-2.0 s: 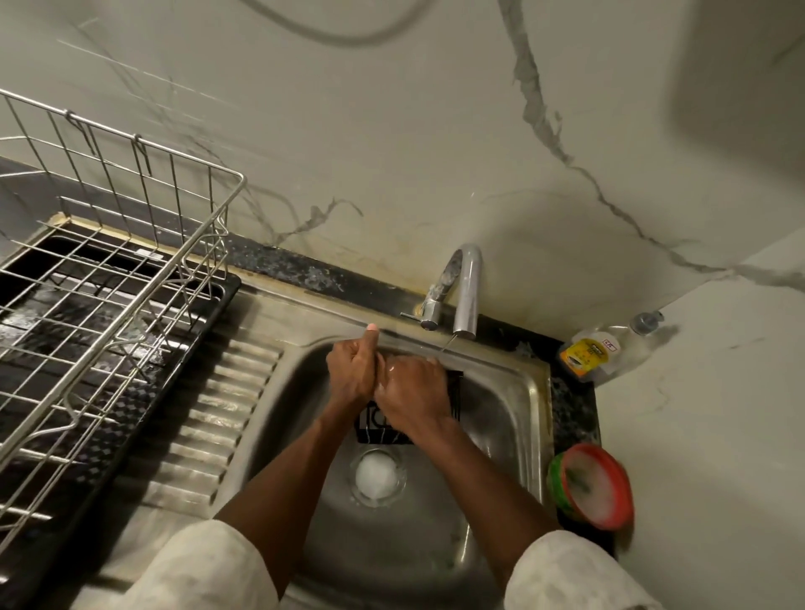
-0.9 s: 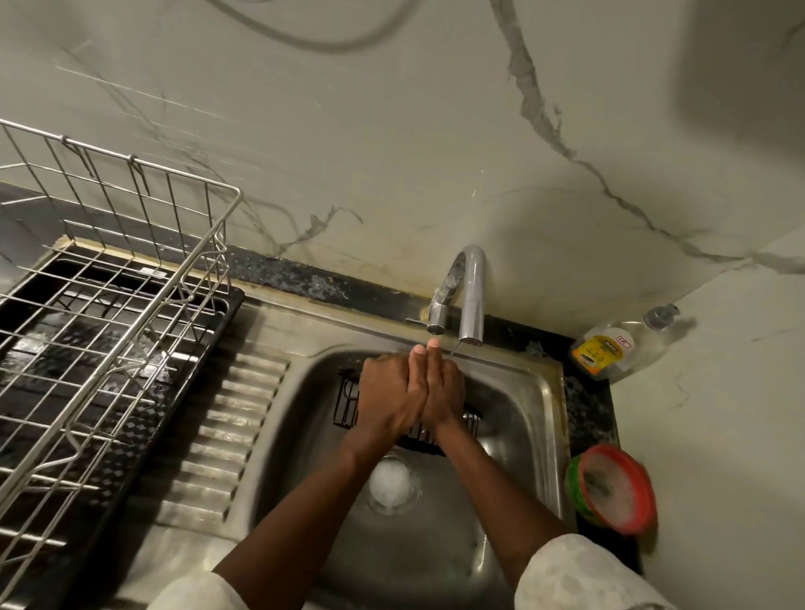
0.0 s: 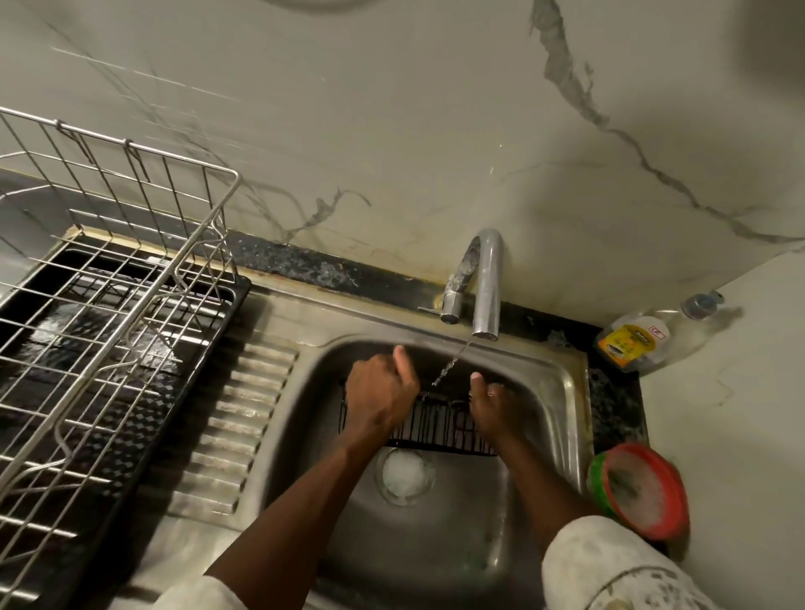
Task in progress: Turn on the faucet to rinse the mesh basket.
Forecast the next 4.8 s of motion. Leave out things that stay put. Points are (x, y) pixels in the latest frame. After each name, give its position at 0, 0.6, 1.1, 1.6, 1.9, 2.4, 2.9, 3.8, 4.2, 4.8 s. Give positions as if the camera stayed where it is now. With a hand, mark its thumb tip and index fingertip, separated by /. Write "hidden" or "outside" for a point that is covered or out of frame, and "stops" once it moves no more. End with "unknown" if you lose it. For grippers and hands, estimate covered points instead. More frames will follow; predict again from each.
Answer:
black wire mesh basket: (428, 420) (422, 405) (422, 411) (416, 411) (419, 409) (427, 405) (419, 402) (423, 403) (418, 403) (440, 403)
left hand: (404, 343)/(411, 384) (394, 333)/(401, 373) (373, 338)/(381, 377) (416, 351)/(422, 388) (412, 345)/(419, 374) (420, 344)/(430, 370) (401, 346)/(413, 364) (400, 342)/(401, 359) (395, 346)/(402, 360) (416, 337)/(413, 371)
right hand: (476, 365)/(464, 399) (462, 349)/(449, 384) (460, 356)/(462, 394) (431, 346)/(441, 379) (433, 342)/(445, 389) (441, 321)/(440, 352) (415, 319)/(433, 361) (432, 332)/(440, 350) (434, 360)/(440, 373) (454, 327)/(457, 352)

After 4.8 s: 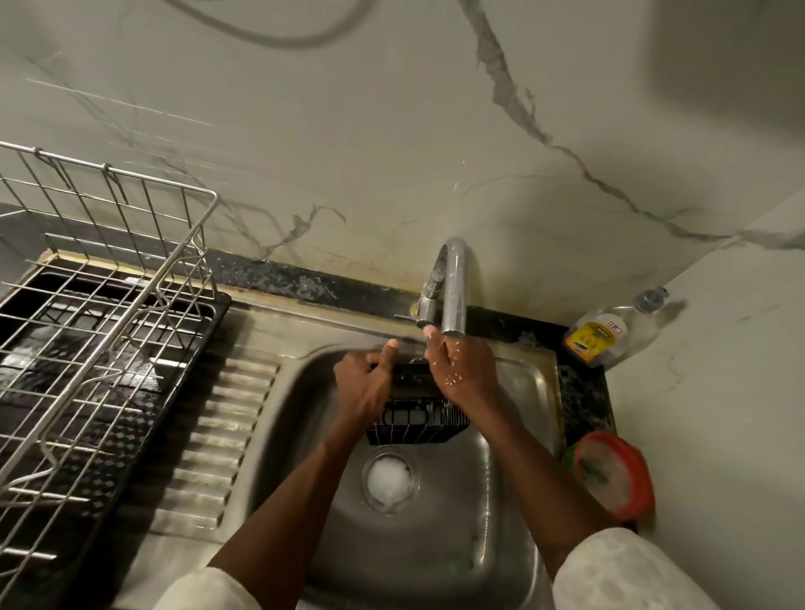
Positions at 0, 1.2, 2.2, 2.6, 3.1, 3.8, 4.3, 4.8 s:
black wire mesh basket: (418, 405) (420, 415) (414, 413) (396, 426) (395, 414) stops
left hand: (392, 343)/(391, 376) (376, 357)/(377, 391) (359, 363)/(357, 393) (355, 361)/(353, 399) (356, 337)/(360, 362) (354, 344)/(353, 372) (348, 342)/(345, 370) (342, 342)/(337, 366)
right hand: (428, 331)/(431, 355) (385, 346)/(382, 368) (395, 355)/(397, 386) (436, 355)/(431, 390) (421, 351)/(424, 376) (419, 354)/(429, 374) (402, 360)/(422, 370) (400, 374)/(419, 377)

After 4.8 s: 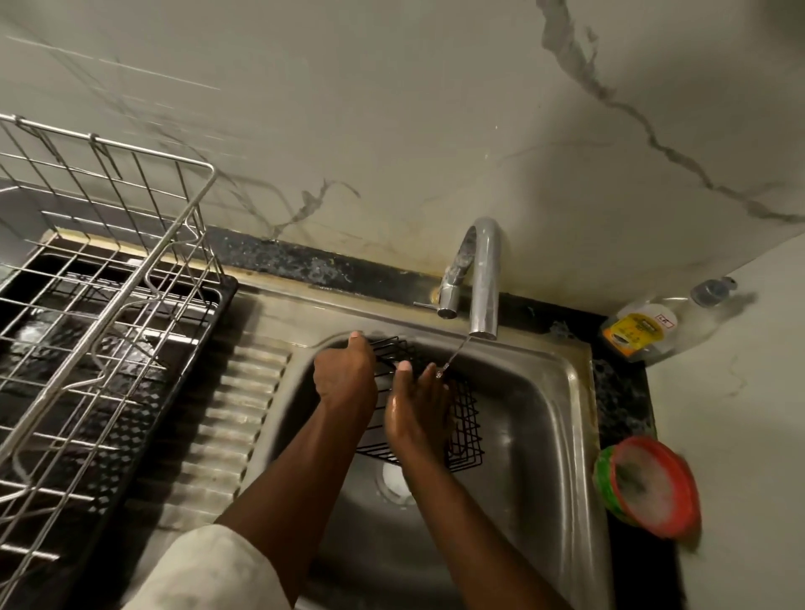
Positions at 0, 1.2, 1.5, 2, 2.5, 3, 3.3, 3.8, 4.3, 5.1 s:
black wire mesh basket: (415, 407) (408, 424) (406, 429) (419, 403) (436, 408) (436, 409) (435, 409) (438, 411) (422, 407) (425, 426)
left hand: (356, 331)/(352, 355) (343, 363)/(343, 390) (340, 376)/(354, 389) (389, 325)/(411, 361) (401, 322)/(414, 363) (394, 314)/(407, 355) (391, 322)/(405, 358) (388, 320)/(402, 361) (365, 328)/(380, 365) (382, 343)/(394, 382)
right hand: (419, 368)/(440, 369) (475, 374)/(462, 409) (481, 367)/(469, 402) (415, 363)/(422, 358) (434, 337)/(456, 377) (419, 335)/(431, 357) (446, 321)/(464, 360) (414, 340)/(427, 360) (381, 371)/(389, 369) (415, 350)/(403, 339)

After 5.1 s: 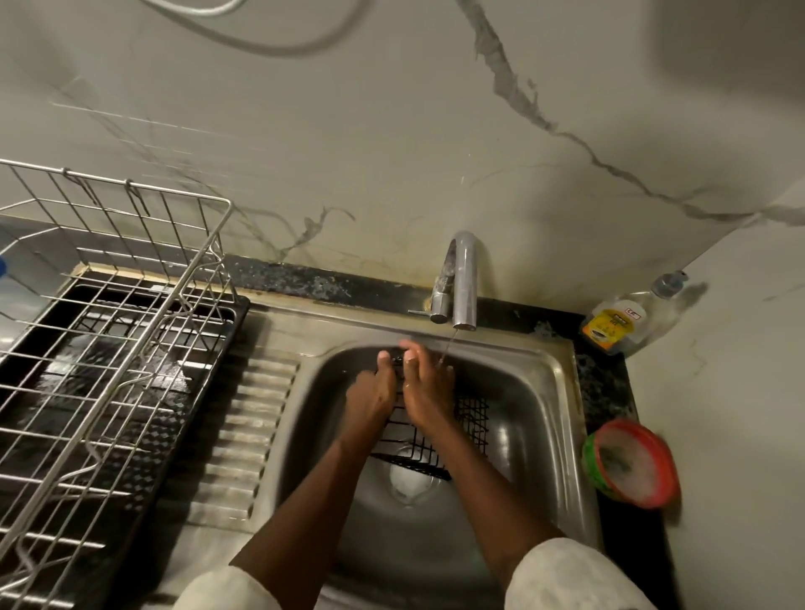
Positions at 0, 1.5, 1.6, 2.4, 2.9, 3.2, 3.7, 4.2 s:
black wire mesh basket: (425, 421) (423, 429) (421, 429) (426, 427) (412, 414) (411, 405) (413, 408) (423, 406)
left hand: (382, 348)/(395, 384) (356, 380)/(356, 407) (355, 382)/(352, 411) (358, 376)/(365, 403) (343, 358)/(336, 387) (355, 345)/(352, 369) (354, 342)/(351, 371) (383, 334)/(392, 378)
right hand: (412, 351)/(401, 344) (426, 383)/(455, 387) (445, 383)/(469, 389) (436, 391)/(462, 411) (412, 355)/(437, 375) (448, 384)/(450, 390) (423, 358)/(434, 354) (456, 345)/(455, 345)

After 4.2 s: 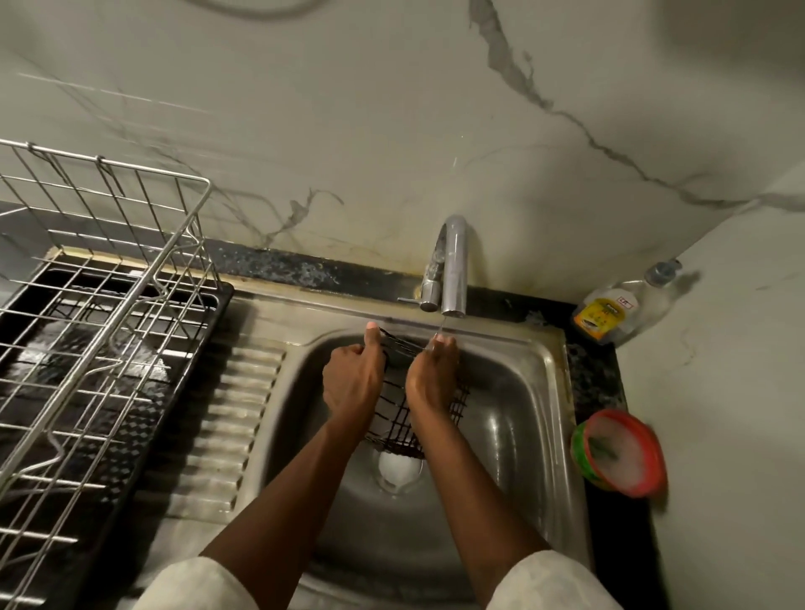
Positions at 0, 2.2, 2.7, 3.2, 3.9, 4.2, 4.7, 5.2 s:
left hand: (370, 323)/(379, 368) (405, 355)/(372, 338) unknown

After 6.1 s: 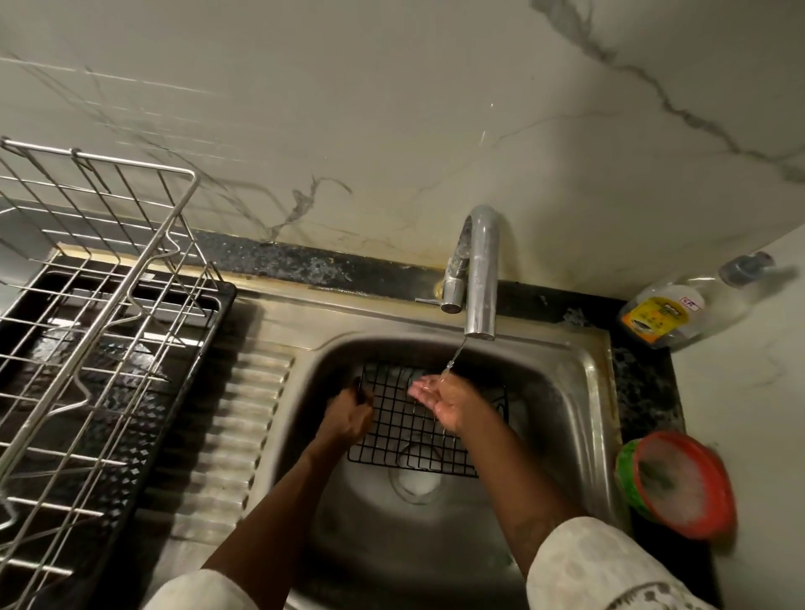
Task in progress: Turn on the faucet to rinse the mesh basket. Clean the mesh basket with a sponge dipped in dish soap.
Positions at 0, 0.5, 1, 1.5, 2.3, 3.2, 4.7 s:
chrome faucet lever handle: (444, 302) (444, 302) (444, 302) (439, 301) hidden (444, 315) (458, 315)
left hand: (371, 400)/(370, 407) (387, 372)/(389, 376) (456, 351)/(457, 336) (425, 310)/(429, 315) (459, 356)/(477, 332) (439, 353)/(454, 326) (617, 479)/(605, 451)
right hand: (425, 386)/(415, 382) (430, 371)/(433, 361) (469, 352)/(450, 344) (451, 367)/(454, 352) (501, 364)/(505, 343) (483, 415)/(489, 389) (637, 480)/(673, 448)

